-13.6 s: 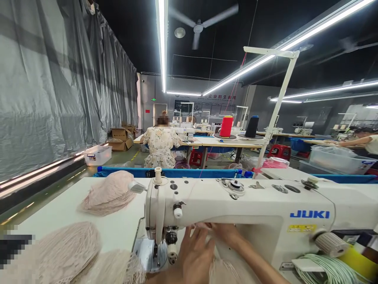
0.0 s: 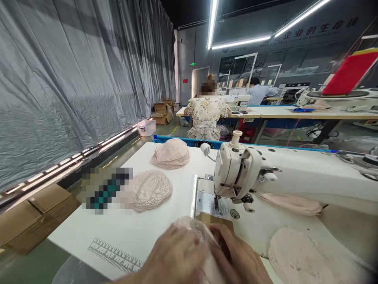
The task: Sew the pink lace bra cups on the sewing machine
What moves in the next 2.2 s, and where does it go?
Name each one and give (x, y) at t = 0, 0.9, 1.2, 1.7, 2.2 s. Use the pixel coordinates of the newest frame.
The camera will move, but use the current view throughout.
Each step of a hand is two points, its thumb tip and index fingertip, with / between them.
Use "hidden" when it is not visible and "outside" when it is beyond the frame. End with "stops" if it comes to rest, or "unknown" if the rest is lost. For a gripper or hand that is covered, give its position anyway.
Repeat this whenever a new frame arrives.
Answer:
pink lace bra cup piece: (200, 245) (201, 274) (200, 277) (202, 276) (200, 281)
right hand: (214, 244)/(209, 229) (214, 259)/(226, 273) (214, 270)/(225, 271) (216, 274)/(226, 275) (220, 283)/(223, 268)

